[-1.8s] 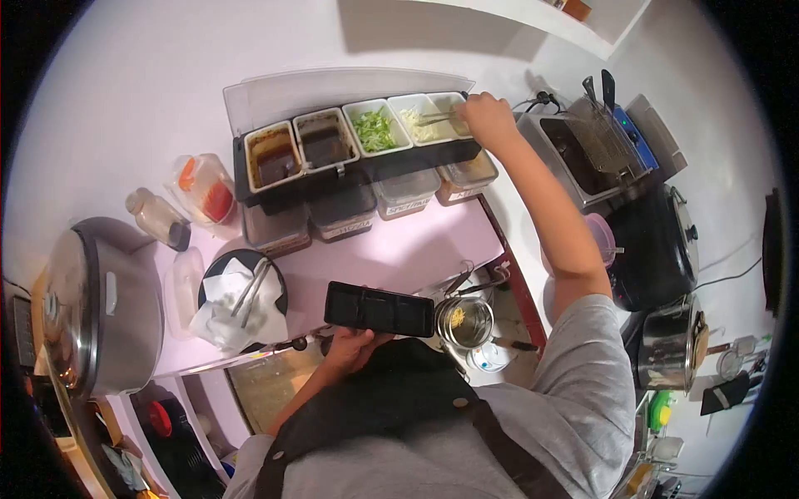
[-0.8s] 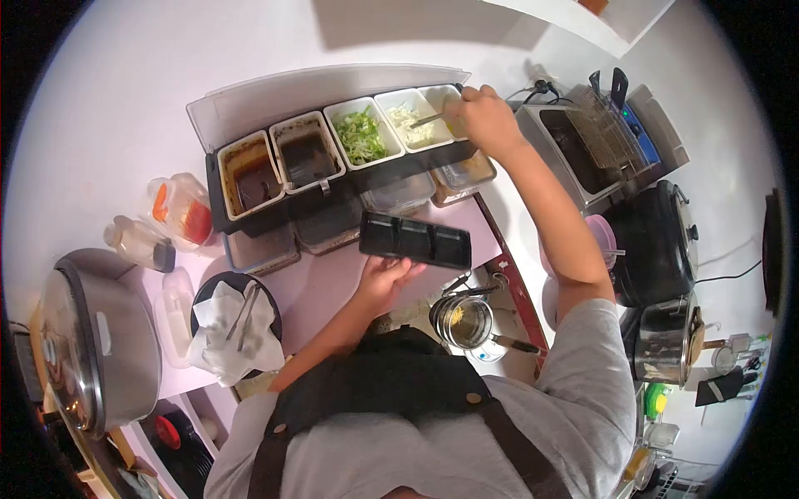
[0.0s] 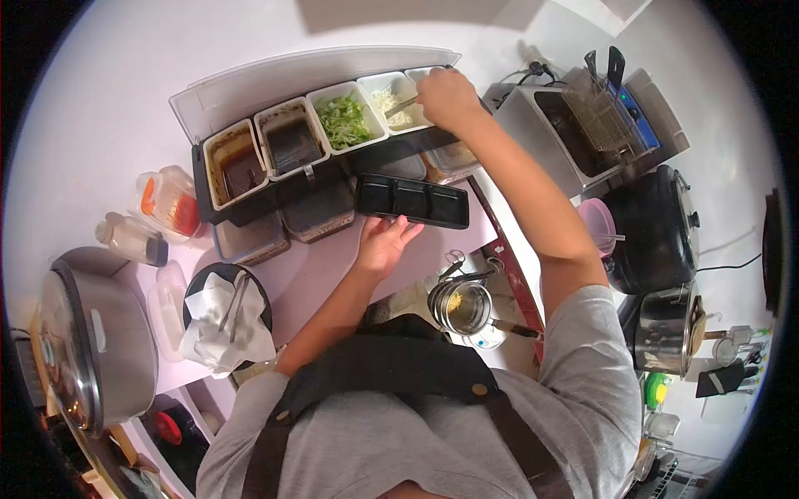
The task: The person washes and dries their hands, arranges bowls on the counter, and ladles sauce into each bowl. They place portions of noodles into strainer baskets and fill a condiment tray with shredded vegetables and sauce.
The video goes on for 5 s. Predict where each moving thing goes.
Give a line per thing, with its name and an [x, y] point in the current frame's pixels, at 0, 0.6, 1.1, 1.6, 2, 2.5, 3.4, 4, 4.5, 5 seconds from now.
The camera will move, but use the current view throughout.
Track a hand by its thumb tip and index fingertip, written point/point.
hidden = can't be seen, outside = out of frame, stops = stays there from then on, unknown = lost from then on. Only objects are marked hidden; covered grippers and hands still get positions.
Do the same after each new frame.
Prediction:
black three-compartment condiment tray: [412, 201] [413, 195] [431, 212] [427, 210] [428, 202] [423, 204] [426, 207] [428, 209] [429, 211] [419, 219]
small metal tongs: [407, 104] [427, 88] [431, 169] [429, 162] [410, 106] [435, 74] [464, 95] [433, 172] [428, 175] [462, 146]
bunch of shredded white cabbage: hidden [392, 93] [396, 176] [396, 176] [396, 171] [396, 171] [403, 167] hidden hidden hidden
bunch of shredded white cabbage: hidden hidden hidden hidden hidden [401, 89] [424, 98] [399, 171] [400, 177] [394, 183]
left hand: [401, 218]/[397, 196] [399, 210]/[397, 191] [396, 208]/[430, 197] [390, 204]/[426, 195] [393, 201]/[422, 191] [389, 200]/[421, 192] [388, 195]/[426, 188] [390, 203]/[425, 193] [390, 204]/[427, 196] [382, 214]/[419, 206]
right hand: [429, 95]/[430, 93] [461, 87]/[459, 85] [463, 168]/[453, 159] [462, 160]/[455, 150] [432, 98]/[437, 95] [461, 79]/[459, 75] [501, 100]/[501, 94] [463, 178]/[463, 172] [464, 177]/[460, 167] [490, 155]/[487, 148]

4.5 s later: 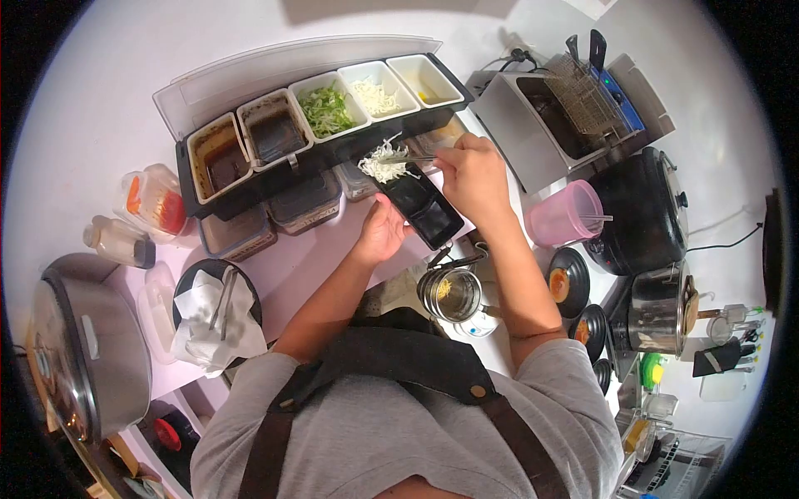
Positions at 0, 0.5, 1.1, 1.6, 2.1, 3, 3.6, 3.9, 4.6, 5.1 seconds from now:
black three-compartment condiment tray: [415, 196] [404, 204] [309, 289] [207, 307] [199, 265] [211, 261] [207, 265] [205, 254] [181, 308] [170, 360]
small metal tongs: [412, 158] [444, 128] [380, 104] [380, 104] [380, 104] [380, 104] [380, 104] [380, 104] [380, 104] hidden
small metal sauce ladle: [247, 171] [247, 171] [247, 165] [242, 146] [248, 145] [219, 250] [211, 258] [208, 171] [233, 184] hidden
clear hinged condiment caddy lid: [290, 65] [290, 65] [290, 65] [290, 65] [290, 65] [290, 65] [290, 65] [290, 65] [289, 54] [295, 117]
bunch of shredded white cabbage: [385, 161] [377, 169] [263, 281] [168, 314] [165, 274] [173, 264] [169, 269] [172, 262] [152, 324] [148, 382]
left hand: [375, 190]/[412, 181] [368, 200]/[405, 192] [287, 301]/[300, 275] [195, 328]/[206, 291] [188, 286]/[202, 255] [193, 279]/[213, 245] [191, 283]/[210, 251] [195, 274]/[207, 247] [176, 336]/[178, 299] [172, 393]/[166, 352]
right hand: [448, 159]/[444, 149] [473, 135]/[470, 129] [259, 160]/[280, 150] [234, 145]/[236, 137] [263, 124]/[269, 131] [238, 248]/[225, 247] [232, 249]/[220, 251] [218, 175]/[226, 171] [318, 42]/[320, 39] [335, 128]/[347, 129]

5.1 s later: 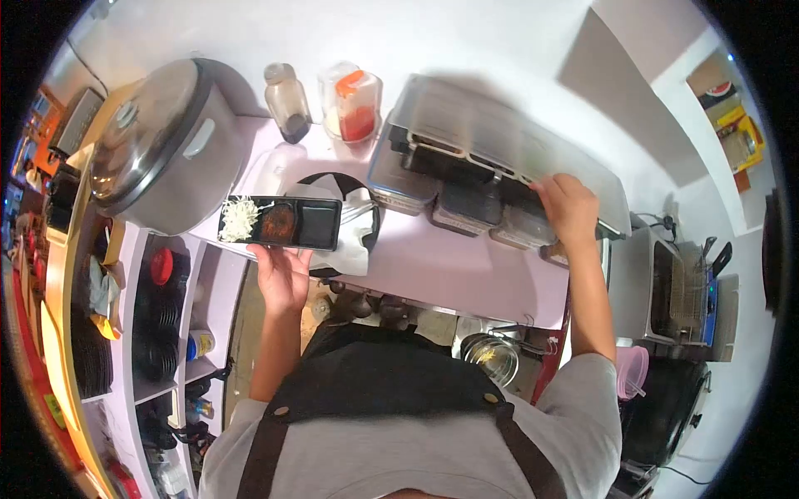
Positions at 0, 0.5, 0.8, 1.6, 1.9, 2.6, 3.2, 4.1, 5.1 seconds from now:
black three-compartment condiment tray: [280, 222] [245, 237] [234, 242] [433, 301] [417, 289] [431, 275] stops
clear hinged condiment caddy lid: [506, 143] [521, 154] stops
clear flip-top bottle of dark sauce: [287, 104] [287, 104] [282, 97] [556, 427] [526, 427] [473, 386] [433, 403] [413, 412] [405, 409]
bunch of shredded white cabbage: [238, 218] [213, 220] [204, 218] [414, 278] [396, 274] [410, 256] stops
left hand: [247, 246]/[270, 213] [214, 245]/[246, 227] [204, 243]/[232, 235] [411, 296]/[423, 291] [401, 291]/[401, 282] [471, 403]/[493, 379] [415, 416]/[449, 397] [390, 417]/[433, 413] [387, 407]/[417, 405]
right hand: [548, 182]/[556, 191] [281, 118]/[295, 93] [259, 107]/[290, 78] [535, 433]/[596, 430] [513, 439]/[562, 433] [459, 410]/[493, 377] [424, 427]/[445, 382] [391, 435]/[419, 396] [389, 427]/[410, 389]

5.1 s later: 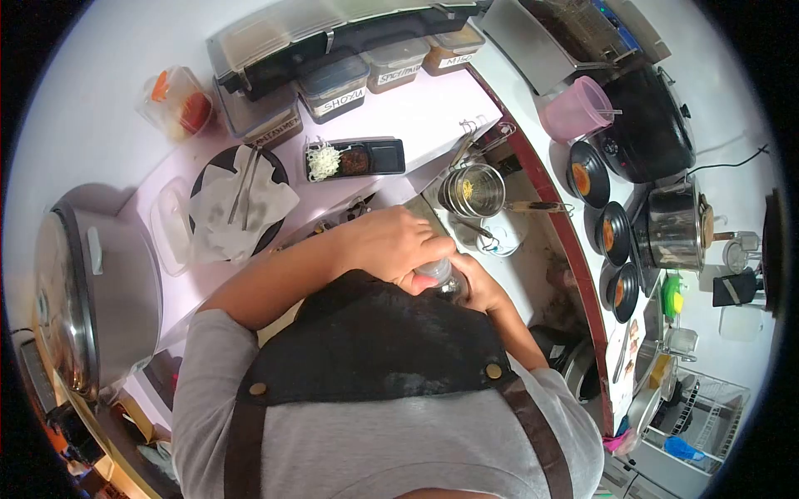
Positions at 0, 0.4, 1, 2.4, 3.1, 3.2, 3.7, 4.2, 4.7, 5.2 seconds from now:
clear flip-top bottle of dark sauce: [442, 277] [438, 267] [412, 208] [415, 183] [422, 180] [421, 180] [419, 177] [421, 176] [427, 164] [370, 216]
left hand: [422, 282]/[442, 252] [420, 264]/[428, 236] [427, 236]/[423, 193] [372, 254]/[371, 239] [347, 247]/[345, 234] [346, 248]/[345, 234] [344, 247]/[343, 234] [345, 247]/[344, 234] [358, 251]/[356, 231] [388, 232]/[370, 166]
right hand: [448, 306]/[428, 256] [451, 302]/[423, 258] [422, 244]/[439, 194] [424, 212]/[420, 161] [439, 203]/[420, 159] [438, 203]/[419, 159] [438, 201]/[418, 157] [438, 202]/[421, 157] [420, 190]/[440, 135] [386, 264]/[381, 194]

